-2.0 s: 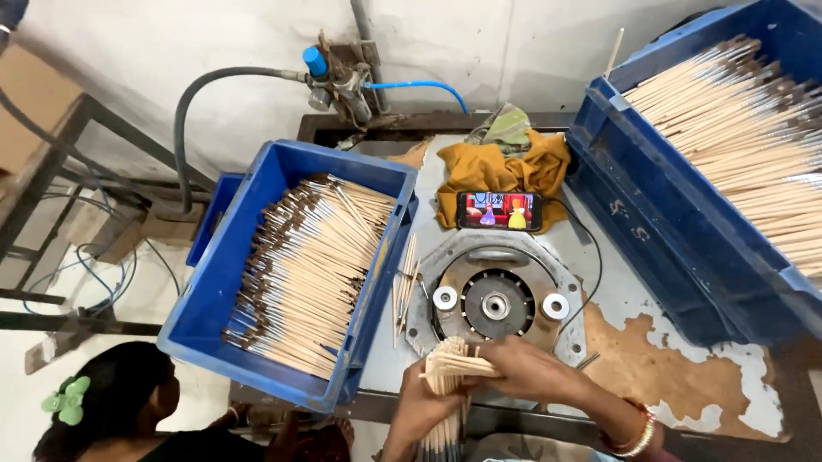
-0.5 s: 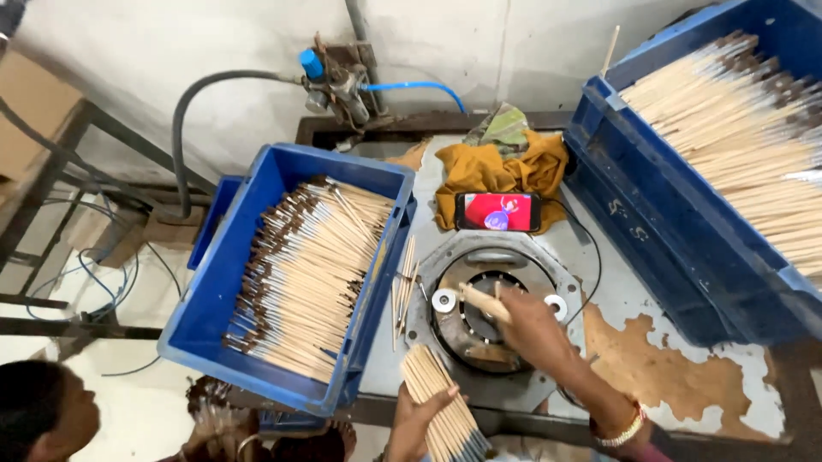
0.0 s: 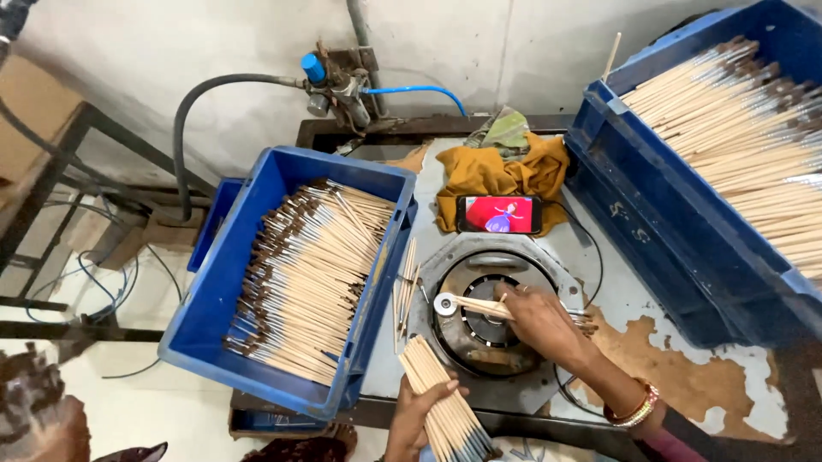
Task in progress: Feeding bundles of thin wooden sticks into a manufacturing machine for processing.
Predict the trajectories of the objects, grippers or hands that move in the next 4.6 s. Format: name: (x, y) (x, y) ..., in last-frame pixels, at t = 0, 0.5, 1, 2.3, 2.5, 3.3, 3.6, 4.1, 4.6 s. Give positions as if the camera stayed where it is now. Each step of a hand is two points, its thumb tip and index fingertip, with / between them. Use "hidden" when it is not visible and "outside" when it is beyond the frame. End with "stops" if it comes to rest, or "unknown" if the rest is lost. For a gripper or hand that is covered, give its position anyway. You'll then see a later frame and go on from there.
large bundle of wooden-handled brushes: (444, 403) (438, 401) (440, 406) (442, 400) (438, 402) (439, 407) (436, 412) (440, 420) (441, 409)
small bunch of wooden-handled brushes: (516, 312) (486, 368) (515, 312) (512, 367) (520, 313) (496, 269) (510, 264) (514, 318) (494, 376)
left hand: (451, 385)/(441, 369) (455, 386)/(443, 362) (441, 386)/(439, 378) (468, 391)/(459, 362) (442, 375)/(433, 366) (445, 387)/(432, 377) (437, 386)/(428, 378) (446, 390)/(437, 378) (462, 403)/(454, 373)
right hand: (509, 313)/(500, 289) (474, 365)/(470, 342) (508, 318)/(499, 297) (487, 369)/(480, 344) (513, 318)/(507, 300) (470, 264)/(480, 248) (490, 266)/(503, 235) (503, 319)/(499, 303) (483, 373)/(485, 352)

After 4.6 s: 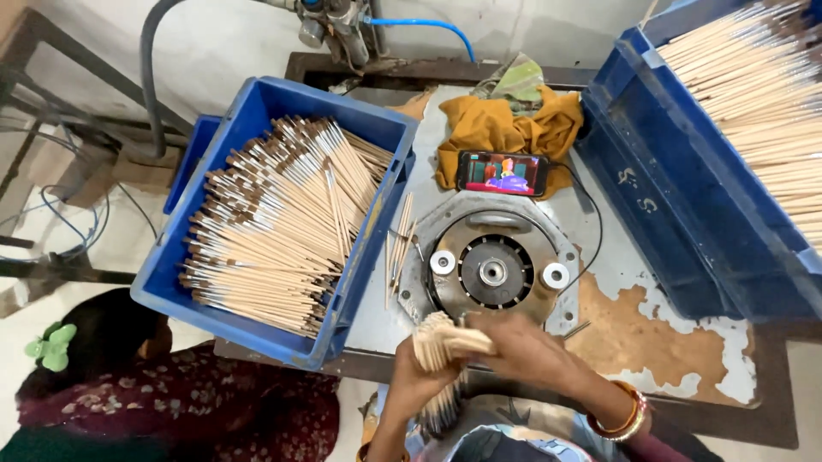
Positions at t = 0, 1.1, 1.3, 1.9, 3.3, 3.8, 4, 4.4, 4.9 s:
large bundle of wooden-handled brushes: (437, 372) (425, 358) (433, 370) (446, 370) hidden (428, 360) (438, 371) (436, 381) (411, 365)
small bunch of wooden-handled brushes: (495, 344) (538, 276) (518, 283) (528, 298) outside hidden hidden hidden hidden
left hand: (458, 368)/(451, 338) (437, 336)/(428, 325) (425, 344)/(424, 332) (460, 347)/(453, 333) unknown
right hand: (483, 340)/(486, 320) (512, 288)/(511, 265) (509, 287)/(499, 260) (502, 298)/(503, 297) (801, 133)/outside outside outside (776, 250)/(803, 235) (536, 251)/(528, 252)

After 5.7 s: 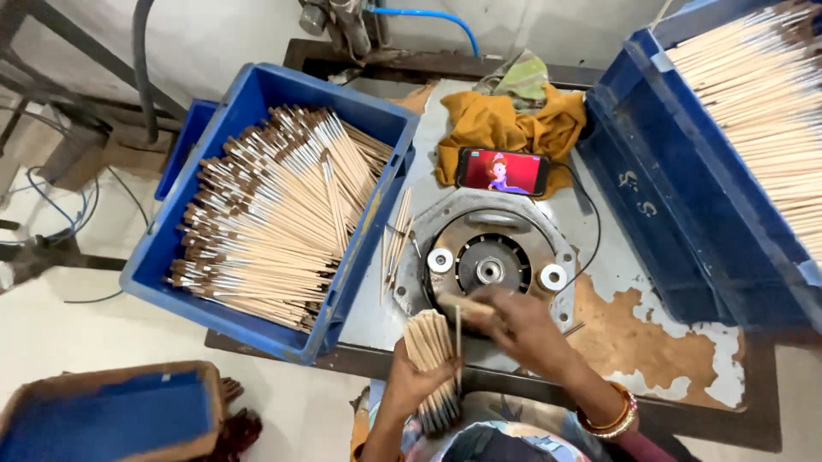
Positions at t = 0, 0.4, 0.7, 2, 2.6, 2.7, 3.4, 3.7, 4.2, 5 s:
small bunch of wooden-handled brushes: (495, 312) (513, 275) (520, 279) (517, 275) (508, 328) (561, 293) (503, 330) (513, 279) (493, 341) (491, 322)
left hand: (453, 361)/(444, 335) (426, 347)/(426, 340) (438, 359)/(435, 345) (428, 340)/(425, 334) (452, 365)/(448, 341) (445, 354)/(440, 340) (456, 362)/(453, 337) (428, 343)/(427, 335) (452, 361)/(447, 342) (447, 363)/(439, 343)
right hand: (501, 300)/(492, 295) (507, 283)/(504, 264) (502, 283)/(497, 277) (520, 277)/(515, 258) (488, 341)/(478, 327) (512, 308)/(508, 294) (491, 340)/(486, 329) (517, 278)/(510, 261) (489, 333)/(482, 311) (487, 321)/(488, 307)

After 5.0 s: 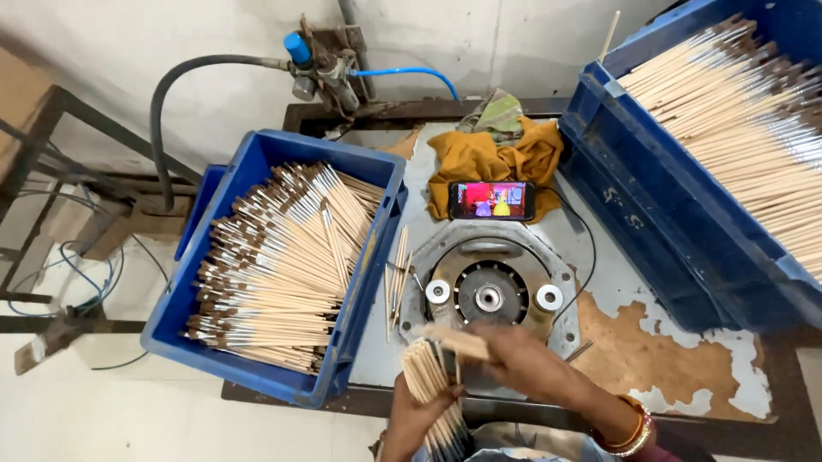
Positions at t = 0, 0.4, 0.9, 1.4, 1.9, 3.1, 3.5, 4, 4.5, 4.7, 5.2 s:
small bunch of wooden-handled brushes: (488, 349) (507, 309) (488, 376) (506, 316) (548, 310) (507, 318) (512, 352) (506, 318) (519, 308) (503, 311) (528, 336)
left hand: (454, 398)/(446, 378) (448, 391)/(443, 380) (465, 392)/(458, 371) (440, 392)/(437, 377) (462, 391)/(453, 378) (440, 393)/(438, 382) (462, 391)/(458, 372) (446, 395)/(443, 387) (453, 378)/(449, 374) (440, 384)/(434, 374) (463, 392)/(459, 372)
right hand: (484, 349)/(484, 335) (510, 314)/(496, 288) (486, 374)/(467, 351) (501, 313)/(494, 293) (511, 339)/(508, 321) (502, 315)/(494, 298) (494, 365)/(492, 353) (500, 316)/(495, 304) (513, 313)/(506, 299) (505, 315)/(493, 292) (498, 353)/(495, 340)

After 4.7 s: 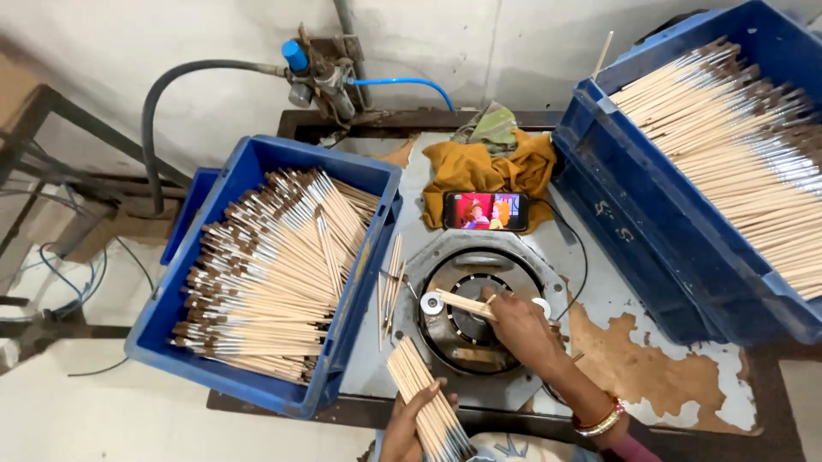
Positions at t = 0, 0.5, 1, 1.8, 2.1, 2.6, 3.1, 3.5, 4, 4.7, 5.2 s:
large bundle of wooden-handled brushes: (428, 402) (430, 400) (423, 407) (428, 404) (435, 401) (425, 407) (429, 399) (424, 403) (433, 403) (444, 401) (453, 421)
small bunch of wooden-handled brushes: (496, 313) (520, 339) (497, 316) (498, 311) (495, 369) (498, 318) (524, 312) (502, 315) (507, 316) (507, 339) (509, 357)
left hand: (431, 386)/(425, 376) (455, 394)/(451, 374) (440, 401)/(432, 389) (437, 395)/(432, 383) (454, 398)/(449, 378) (437, 396)/(432, 382) (444, 388)/(439, 377) (438, 396)/(432, 384) (445, 384)/(441, 371) (457, 384)/(450, 370) (475, 409)/(462, 390)
right hand: (497, 318)/(486, 295) (490, 355)/(488, 342) (490, 322)/(483, 305) (491, 320)/(483, 303) (474, 383)/(478, 368) (495, 316)/(486, 298) (505, 327)/(496, 305) (494, 322)/(487, 307) (509, 311)/(499, 294) (482, 345)/(482, 342) (480, 360)/(485, 365)

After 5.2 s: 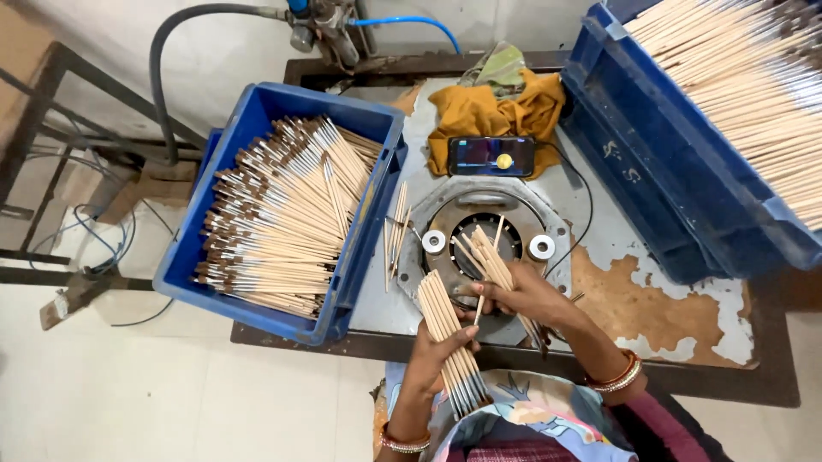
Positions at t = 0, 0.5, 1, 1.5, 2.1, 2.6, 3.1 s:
large bundle of wooden-handled brushes: (451, 343) (447, 348) (394, 360) (274, 246) (247, 251) (244, 262) (248, 246)
small bunch of wooden-handled brushes: (506, 285) (494, 298) (418, 297) (489, 320) (503, 292) (542, 335) outside
left hand: (471, 331)/(461, 316) (465, 338)/(456, 321) (406, 337)/(401, 327) (302, 239)/(282, 232) (264, 243)/(248, 237) (266, 258)/(238, 248) (262, 249)/(243, 253)
right hand: (477, 287)/(482, 293) (464, 294)/(472, 302) (389, 305)/(396, 299) (471, 321)/(468, 311) (480, 300)/(476, 296) (522, 340)/(522, 334) (816, 190)/outside

